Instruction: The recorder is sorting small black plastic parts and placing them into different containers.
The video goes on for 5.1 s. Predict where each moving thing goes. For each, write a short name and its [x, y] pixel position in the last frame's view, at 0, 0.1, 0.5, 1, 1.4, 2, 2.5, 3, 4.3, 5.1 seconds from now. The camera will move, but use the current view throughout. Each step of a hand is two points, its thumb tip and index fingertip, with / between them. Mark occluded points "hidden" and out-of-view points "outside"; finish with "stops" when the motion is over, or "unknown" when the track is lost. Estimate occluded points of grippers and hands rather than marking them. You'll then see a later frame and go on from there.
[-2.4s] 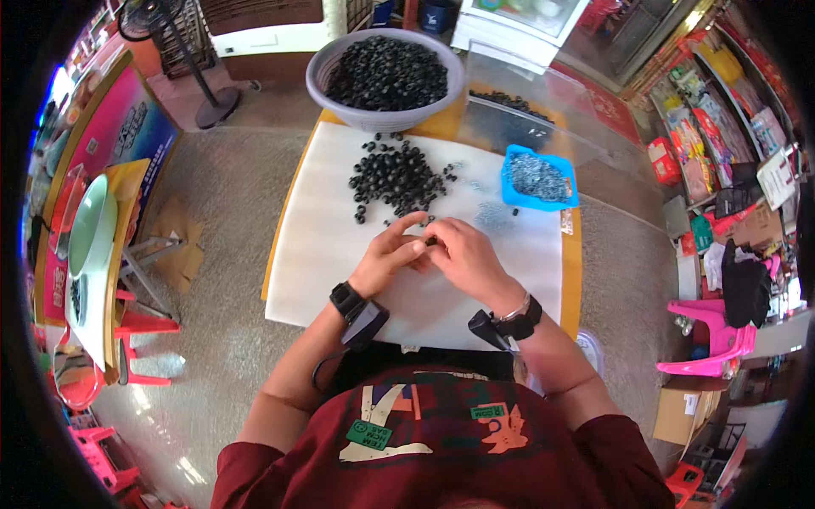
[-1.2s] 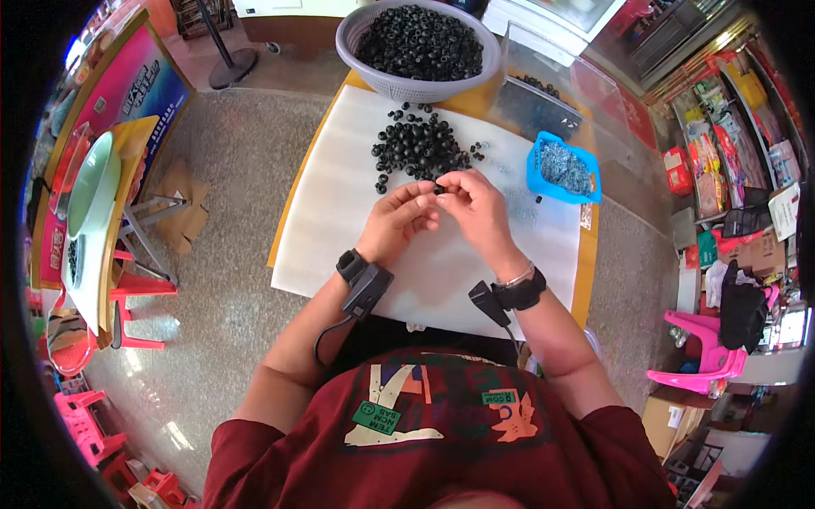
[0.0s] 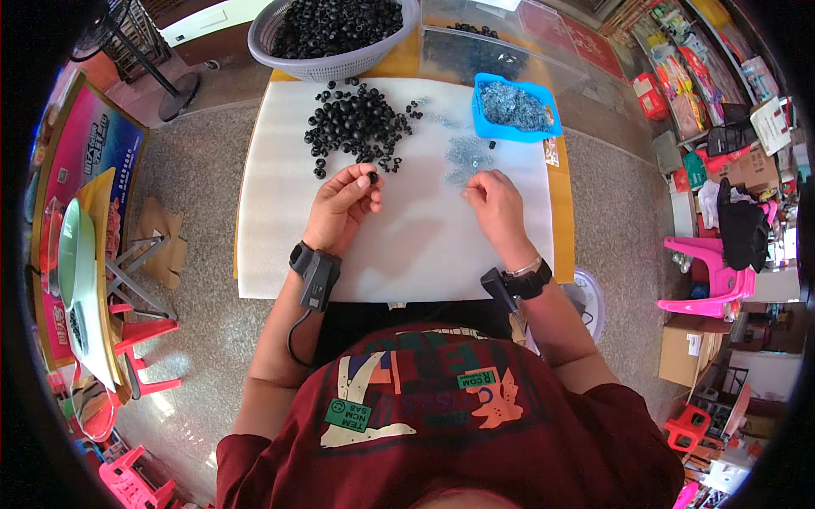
round black plastic cap: [372, 177] [372, 177] [387, 185] [396, 202] [381, 183] [378, 179] [380, 179] hidden [477, 26] hidden
small black plastic insert: hidden hidden hidden hidden [393, 161] [393, 162] [383, 178] hidden hidden hidden
left hand: [362, 178]/[373, 170] [362, 178]/[373, 170] [378, 187]/[387, 177] [388, 201]/[397, 196] [370, 182]/[380, 176] [370, 182]/[379, 172] [372, 183]/[381, 173] [384, 189]/[396, 185] [334, 170]/[365, 181] [323, 187]/[342, 228]
right hand: [469, 191]/[475, 190] [467, 192]/[473, 190] [418, 191]/[420, 184] [401, 200]/[410, 197] [407, 160]/[401, 155] [399, 169]/[398, 162] [391, 182]/[393, 175] [393, 194]/[394, 186] [456, 51]/[463, 30] [333, 163]/[324, 158]

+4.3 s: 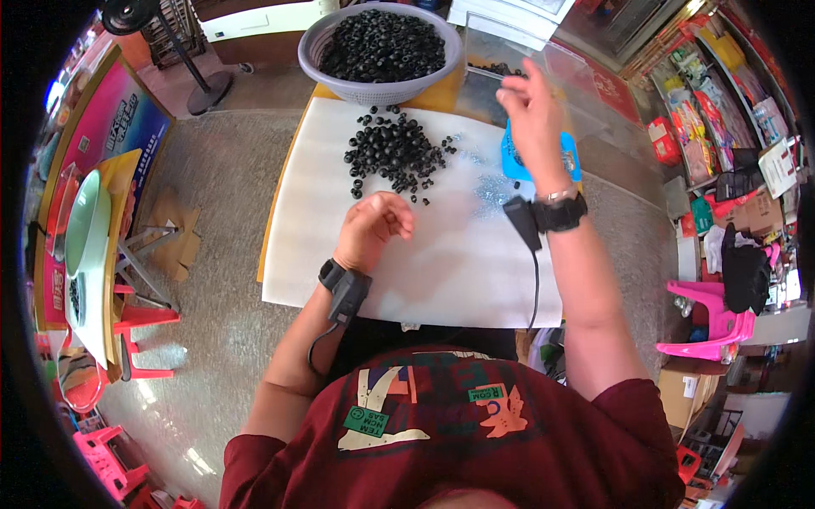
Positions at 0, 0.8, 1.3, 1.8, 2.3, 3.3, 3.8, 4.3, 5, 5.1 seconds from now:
round black plastic cap: [358, 185] [359, 183] [396, 183] [402, 203] [400, 202] [405, 207] [414, 213] [410, 208] [403, 202] [404, 202]
left hand: [374, 192]/[400, 206] [364, 206]/[376, 247] [382, 195]/[394, 201] [391, 202]/[406, 195] [390, 198]/[404, 194] [394, 203]/[408, 199] [405, 208]/[418, 205] [409, 212]/[422, 209] [392, 199]/[406, 195] [394, 200]/[407, 195]
right hand: [497, 94]/[504, 75] [370, 184]/[361, 179] [407, 190]/[401, 177] [423, 214]/[418, 201] [515, 213]/[515, 208] [489, 226]/[492, 220] [430, 216]/[434, 215] [424, 215]/[440, 214] [427, 206]/[432, 203] [425, 209]/[429, 207]

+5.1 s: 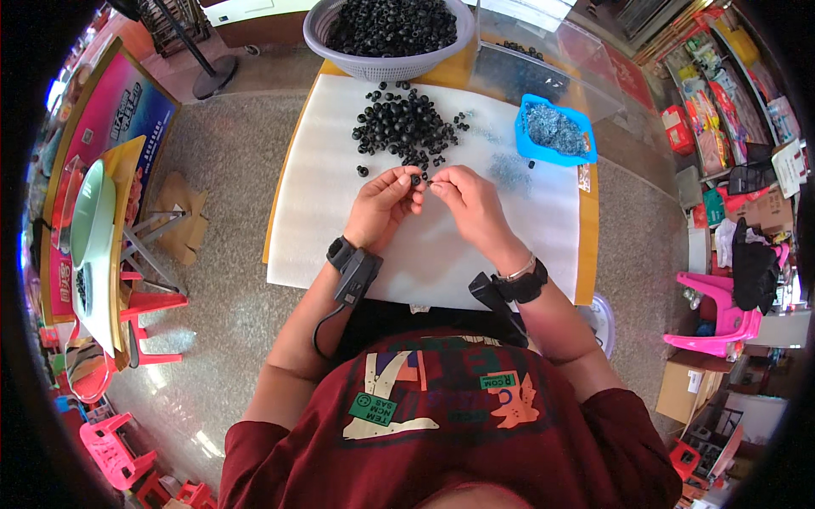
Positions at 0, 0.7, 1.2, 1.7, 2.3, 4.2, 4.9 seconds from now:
left hand: [404, 177]/[418, 172] [416, 181]/[429, 181] [419, 182]/[432, 183] [415, 183]/[428, 181] [415, 183]/[427, 182] [420, 186]/[431, 189] [430, 195]/[437, 178]
right hand: [437, 187]/[441, 185] [434, 191]/[444, 192] [435, 188]/[441, 186] [439, 190]/[437, 182] [438, 190]/[434, 181] [445, 208]/[447, 198] [474, 140]/[479, 133]

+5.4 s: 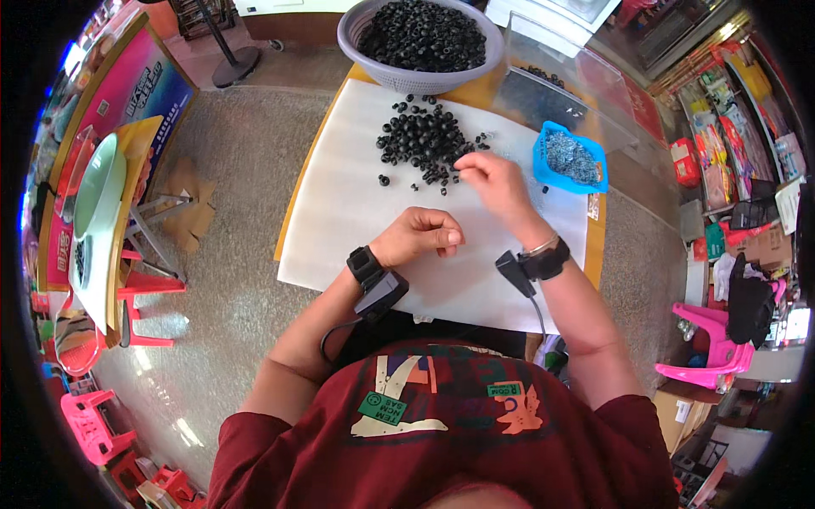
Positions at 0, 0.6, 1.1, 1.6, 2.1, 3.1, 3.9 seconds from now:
round black plastic cap: [383, 181] [386, 179] [435, 189] [437, 200] [429, 193] [431, 196] [441, 201]
left hand: [457, 235]/[459, 242] [458, 234]/[455, 244] [428, 189]/[437, 182] [429, 197]/[437, 195] [424, 191]/[433, 189] [425, 191]/[435, 189] [436, 199]/[447, 195]
right hand: [469, 168]/[465, 163] [394, 181]/[389, 172] [440, 198]/[445, 182] [450, 204]/[449, 197] [464, 201]/[463, 195] [540, 223]/[542, 223] [474, 217]/[477, 216]

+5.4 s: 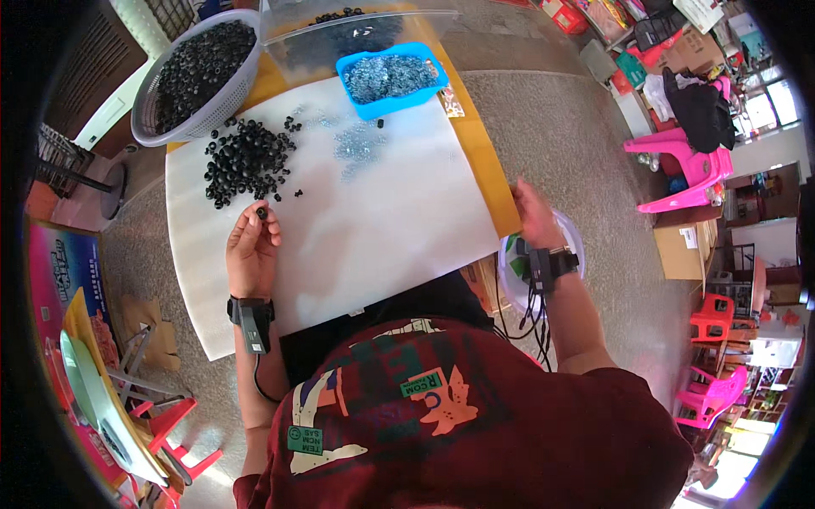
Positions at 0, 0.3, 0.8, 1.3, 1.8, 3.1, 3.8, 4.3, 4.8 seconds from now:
round black plastic cap: [262, 213] [261, 212] [262, 211] [265, 212] [265, 210] [279, 207] [283, 214] hidden hidden
small black plastic insert: [379, 123] [379, 123] [379, 123] [379, 123] [382, 123] [276, 206] [279, 215] hidden hidden
left hand: [253, 216]/[265, 202] [251, 215]/[263, 201] [254, 214]/[266, 201] [255, 214]/[269, 202] [256, 213]/[269, 200] [268, 213]/[279, 200] [280, 214]/[289, 203] [278, 212]/[291, 201] [272, 210]/[289, 202]
right hand: [520, 180]/[497, 188] [505, 166]/[507, 163] [441, 146]/[441, 142] [394, 137]/[386, 137] [392, 126]/[385, 120] [285, 209]/[280, 200] [290, 217]/[284, 210] [288, 219]/[280, 209] [294, 220]/[293, 213]

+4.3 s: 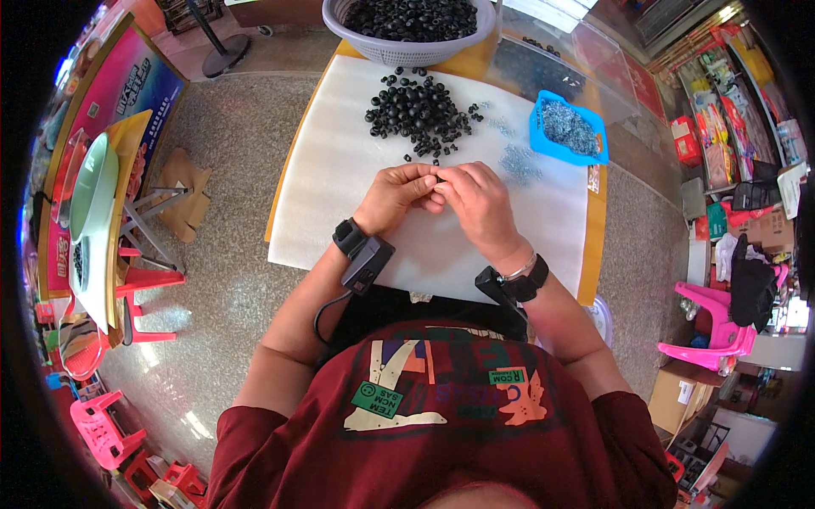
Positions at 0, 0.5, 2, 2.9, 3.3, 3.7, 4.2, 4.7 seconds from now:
right hand: [444, 188]/[444, 176] [448, 192]/[451, 186] [465, 170]/[455, 163] [451, 180]/[444, 165] [450, 186]/[442, 170] [448, 197]/[445, 180] [443, 186]/[442, 172] [438, 187]/[440, 169]

